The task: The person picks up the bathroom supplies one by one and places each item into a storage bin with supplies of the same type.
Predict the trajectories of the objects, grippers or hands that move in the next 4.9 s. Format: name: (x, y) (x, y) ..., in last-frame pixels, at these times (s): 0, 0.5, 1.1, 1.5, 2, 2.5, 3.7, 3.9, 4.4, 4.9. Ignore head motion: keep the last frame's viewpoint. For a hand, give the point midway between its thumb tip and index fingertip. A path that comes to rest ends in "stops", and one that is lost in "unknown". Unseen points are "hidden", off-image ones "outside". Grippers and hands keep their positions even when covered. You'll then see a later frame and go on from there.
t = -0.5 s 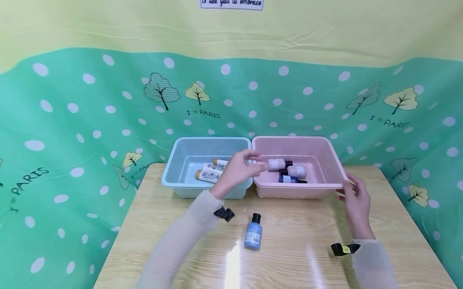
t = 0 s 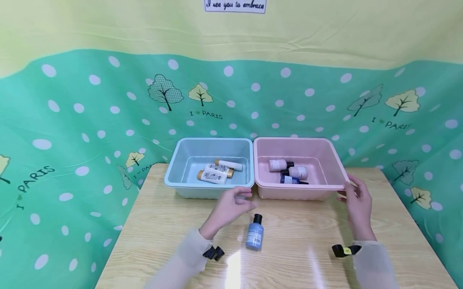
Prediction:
light blue bottle with black cap: (255, 234) (255, 234) (255, 233) (255, 234) (254, 233) (257, 227) (286, 148) (292, 137) (293, 145) (295, 153)
left hand: (252, 198) (248, 222) (252, 229) (252, 231) (251, 232) (254, 226) (283, 144) (288, 134) (291, 142) (290, 143)

